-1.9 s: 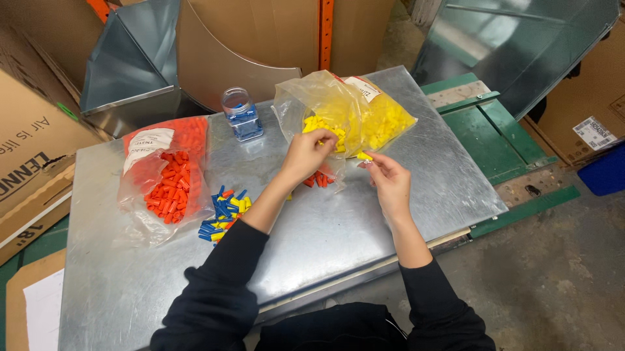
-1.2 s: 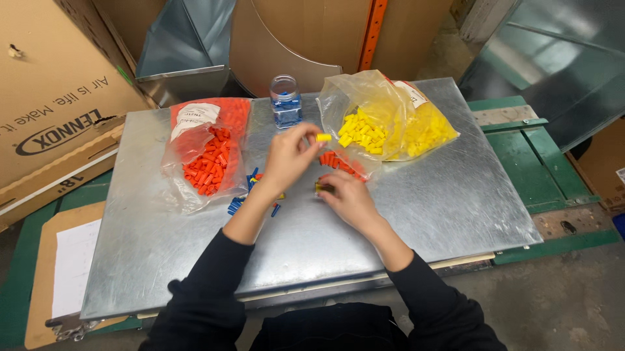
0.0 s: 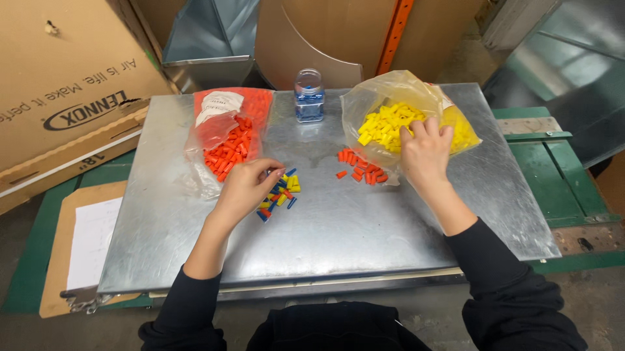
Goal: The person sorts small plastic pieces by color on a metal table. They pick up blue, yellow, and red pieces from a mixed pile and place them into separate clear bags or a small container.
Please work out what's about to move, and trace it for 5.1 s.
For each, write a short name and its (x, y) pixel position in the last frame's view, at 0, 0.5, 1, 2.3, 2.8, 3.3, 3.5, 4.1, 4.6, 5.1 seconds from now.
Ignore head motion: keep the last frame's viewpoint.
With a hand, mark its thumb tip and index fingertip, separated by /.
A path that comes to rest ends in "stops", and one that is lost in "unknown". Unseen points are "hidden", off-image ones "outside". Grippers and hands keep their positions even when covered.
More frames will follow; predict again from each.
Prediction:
yellow wire connector: hidden hidden hidden (305, 190) (355, 147) hidden hidden hidden hidden hidden
left hand: (278, 174)/(283, 170) (257, 216)/(261, 206) (267, 219)/(269, 207) (304, 196)/(303, 189) (354, 155)/(351, 147) (412, 136)/(412, 133) (379, 137)/(382, 134) (279, 195)/(280, 184) (284, 210)/(280, 199) (287, 211)/(283, 204)
right hand: (407, 136)/(403, 132) (305, 193)/(295, 178) (299, 199)/(292, 188) (401, 136)/(403, 134) (423, 154)/(422, 151) (485, 201)/(483, 197) (454, 199)/(450, 195) (315, 189)/(305, 177) (316, 196)/(314, 187) (395, 136)/(400, 133)

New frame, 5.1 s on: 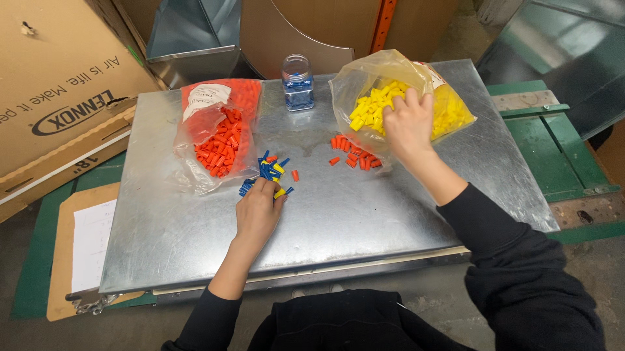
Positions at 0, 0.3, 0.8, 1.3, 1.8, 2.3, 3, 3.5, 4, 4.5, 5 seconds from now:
yellow wire connector: (279, 193) (280, 182) (351, 126) hidden hidden hidden hidden hidden hidden hidden hidden
red wire connector: (334, 161) (334, 161) (334, 161) (334, 161) (334, 161) (329, 162) (286, 156) (243, 123) hidden hidden hidden
blue wire connector: hidden hidden hidden hidden hidden hidden (281, 190) (281, 190) (281, 190) (281, 190) (300, 80)
left hand: (282, 198)/(277, 191) (282, 185)/(277, 179) (354, 132)/(348, 125) (400, 114)/(393, 113) (329, 146)/(329, 139) (310, 183)/(308, 178) (223, 138)/(225, 128) (205, 178)/(206, 173) (214, 213)/(217, 208) (265, 207)/(266, 199) (269, 202)/(270, 196)
right hand: (387, 116)/(392, 113) (406, 132)/(407, 133) (400, 145)/(397, 135) (413, 178)/(407, 173) (364, 185)/(358, 182) (333, 161)/(328, 157) (288, 163)/(283, 155) (240, 130)/(241, 120) (236, 123)/(234, 121) (285, 190)/(280, 180) (302, 85)/(302, 77)

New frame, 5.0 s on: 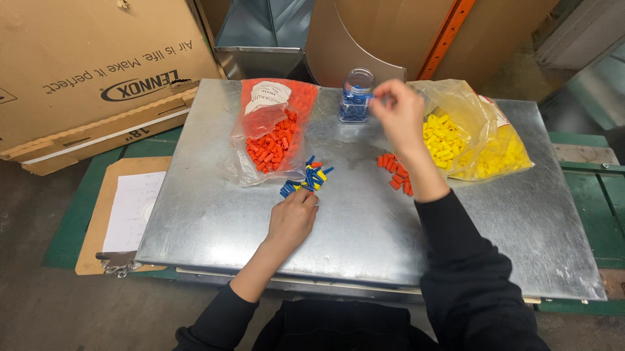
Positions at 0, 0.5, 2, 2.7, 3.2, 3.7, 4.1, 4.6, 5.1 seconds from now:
blue wire connector: (311, 206) (311, 207) (327, 119) hidden hidden hidden hidden hidden hidden
blue wire connector: hidden hidden hidden hidden hidden hidden (329, 180) (362, 93) (353, 80)
left hand: (314, 209)/(315, 203) (303, 214)/(304, 205) (330, 123)/(330, 120) (365, 82)/(365, 78) (308, 153)/(312, 151) (283, 206)/(287, 201) (302, 207)/(305, 203) (315, 198)/(317, 194) (314, 200)/(318, 191)
right hand: (373, 102)/(375, 95) (349, 101)/(345, 100) (373, 121)/(368, 117) (380, 164)/(376, 161) (325, 194)/(322, 177) (324, 192)/(321, 186) (335, 188)/(333, 183) (368, 118)/(368, 96) (353, 88)/(354, 82)

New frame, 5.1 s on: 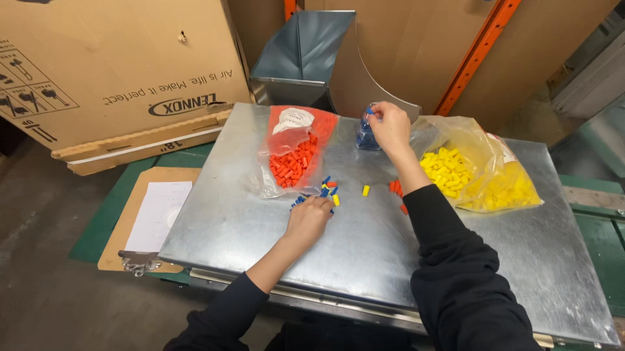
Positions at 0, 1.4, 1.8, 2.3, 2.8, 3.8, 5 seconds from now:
left hand: (328, 215)/(332, 207) (369, 96)/(370, 94) (372, 104)/(372, 104) (375, 103)/(377, 97) (324, 175)/(325, 162) (297, 226)/(301, 215) (357, 205)/(361, 195)
right hand: (370, 117)/(372, 111) (380, 110)/(378, 107) (394, 122)/(390, 115) (397, 127)/(394, 118) (384, 172)/(382, 161) (339, 205)/(336, 194) (461, 171)/(460, 170)

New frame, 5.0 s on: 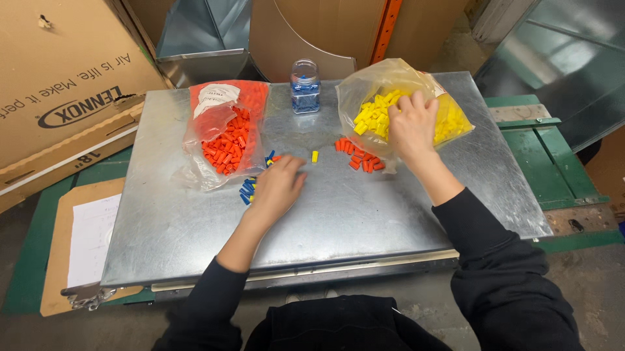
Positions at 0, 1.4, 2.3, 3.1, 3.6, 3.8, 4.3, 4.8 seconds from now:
yellow wire connector: (314, 156) hidden (293, 169) hidden hidden hidden hidden hidden
yellow wire connector: hidden hidden (253, 197) (254, 189) (353, 119) (397, 112) hidden hidden
left hand: (302, 176)/(304, 165) (331, 146)/(338, 141) (249, 205)/(252, 196) (251, 195)/(251, 190) (353, 122)/(354, 112) (395, 115)/(394, 107) (373, 103)/(379, 98) (245, 200)/(252, 190)
right hand: (396, 117)/(396, 116) (362, 181)/(358, 178) (289, 174)/(291, 166) (394, 133)/(399, 130) (427, 138)/(424, 134) (438, 149)/(436, 143) (424, 158)/(421, 154) (294, 191)/(287, 183)

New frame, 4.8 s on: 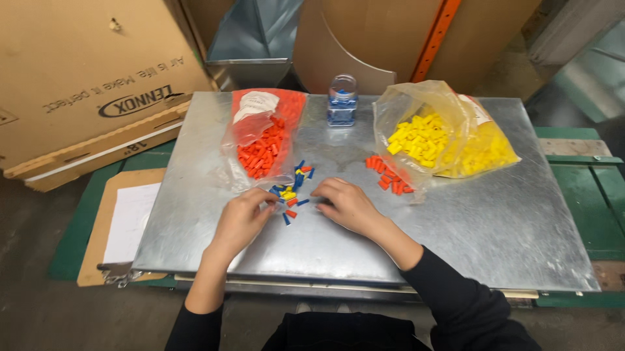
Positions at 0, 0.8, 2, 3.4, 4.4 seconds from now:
blue wire connector: (303, 202) (343, 85) hidden hidden hidden
left hand: (271, 208)/(279, 199) (276, 224)/(279, 214) (256, 212)/(263, 203) (259, 206)/(262, 196) (321, 73)/(322, 68)
right hand: (320, 205)/(314, 196) (345, 90)/(344, 75) (315, 181)/(313, 177) (300, 189)/(298, 186) (311, 189)/(310, 179)

